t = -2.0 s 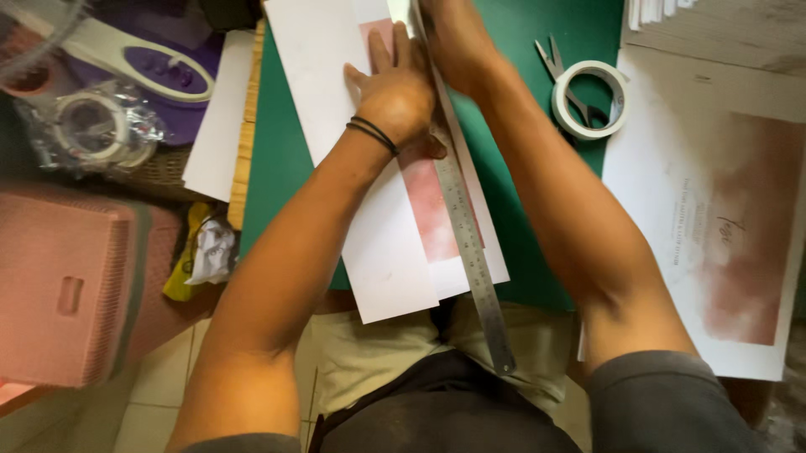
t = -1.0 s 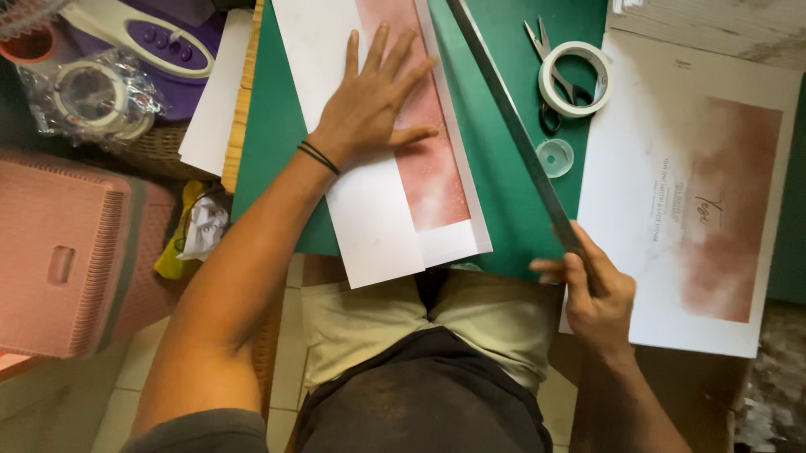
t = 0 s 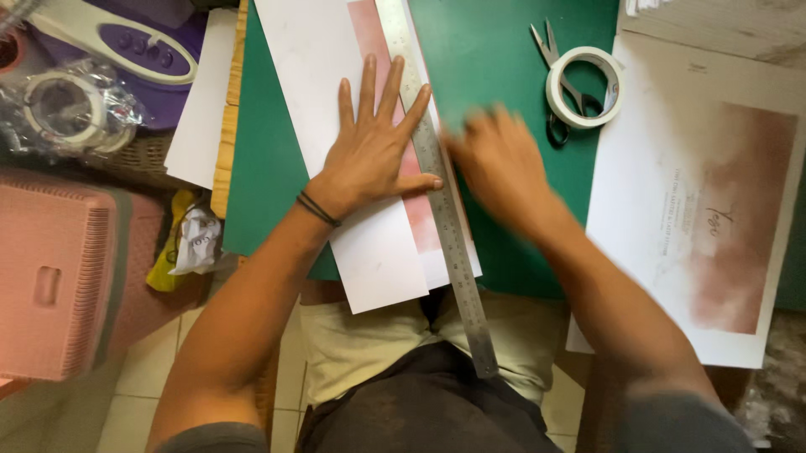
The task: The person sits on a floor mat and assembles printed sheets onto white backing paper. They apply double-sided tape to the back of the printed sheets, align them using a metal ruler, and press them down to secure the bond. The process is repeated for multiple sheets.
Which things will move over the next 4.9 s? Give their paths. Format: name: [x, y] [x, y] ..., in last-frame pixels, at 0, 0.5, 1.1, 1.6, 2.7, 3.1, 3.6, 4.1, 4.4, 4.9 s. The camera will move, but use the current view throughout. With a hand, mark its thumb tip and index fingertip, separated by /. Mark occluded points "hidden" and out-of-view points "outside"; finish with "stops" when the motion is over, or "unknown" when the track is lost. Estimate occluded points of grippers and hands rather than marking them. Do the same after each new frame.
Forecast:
steel ruler: [435, 176] [437, 166] [445, 156] [507, 178] stops
folded white and pink printed paper: [365, 145] [368, 133] [347, 125] [424, 173] hidden hidden hidden hidden hidden hidden
left hand: [443, 189]/[419, 82] [442, 190]/[399, 62] [457, 190]/[437, 98] [466, 336]/[487, 281] [436, 270]/[445, 230] [434, 260]/[444, 224] stops
right hand: [458, 148]/[447, 132] [431, 43]/[430, 44] [452, 352]/[442, 338] [480, 309]/[471, 314] [584, 342]/[568, 310] [580, 333]/[560, 317] [565, 334]/[568, 304] [579, 337]/[577, 316] [568, 334]/[575, 311] [580, 336]/[577, 316]

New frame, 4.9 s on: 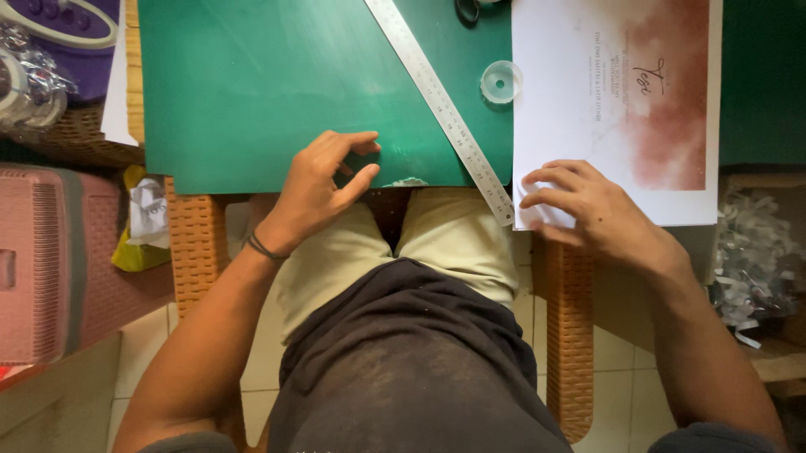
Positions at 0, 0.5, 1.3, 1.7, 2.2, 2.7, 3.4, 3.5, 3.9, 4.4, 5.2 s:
thin bunch of sheets printed 'Yogi' with white backs: [616, 81] [616, 81] [618, 82] [619, 82] [618, 87] [631, 91] [313, 163] [239, 198] [232, 191] [237, 186] [235, 176]
white double-sided tape roll: outside outside outside outside outside outside outside outside outside [397, 17] [493, 3]
small clear plastic cap: [501, 82] [501, 82] [501, 82] [501, 82] [501, 82] [501, 82] [501, 82] [501, 82] [497, 23] [514, 13] [514, 13]
left hand: [375, 169]/[375, 135] [374, 169]/[374, 136] [373, 168]/[374, 137] [375, 167]/[375, 135] [374, 166]/[375, 135] [378, 169]/[378, 133] [148, 188]/[160, 170] [86, 209]/[99, 192] [47, 201]/[66, 199] [53, 190]/[62, 191] [41, 182]/[57, 187]
right hand: [533, 228]/[527, 209] [527, 238]/[525, 208] [540, 223]/[537, 202] [541, 209]/[544, 200] [537, 221]/[538, 213] [637, 212]/[652, 178] [398, 174]/[381, 157] [457, 130]/[456, 98] [495, 27]/[495, 4] [425, 76]/[424, 65] [482, 63]/[488, 54]

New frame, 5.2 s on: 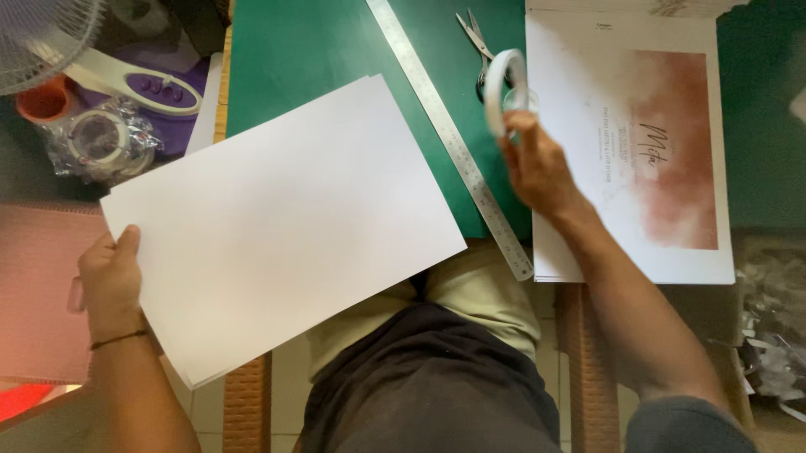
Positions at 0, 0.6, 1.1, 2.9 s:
thin bunch of sheets printed 'Yogi' with white backs: [285, 226] [279, 207] [305, 198] [285, 201]
white double-sided tape roll: [506, 93] [475, 212] [467, 274] [492, 254]
left hand: [134, 229]/[144, 234] [125, 211]/[120, 216] [433, 211]/[448, 215] [353, 60]/[342, 63]
right hand: [499, 135]/[504, 128] [482, 247]/[470, 233] [461, 291]/[456, 288] [473, 262]/[467, 253]

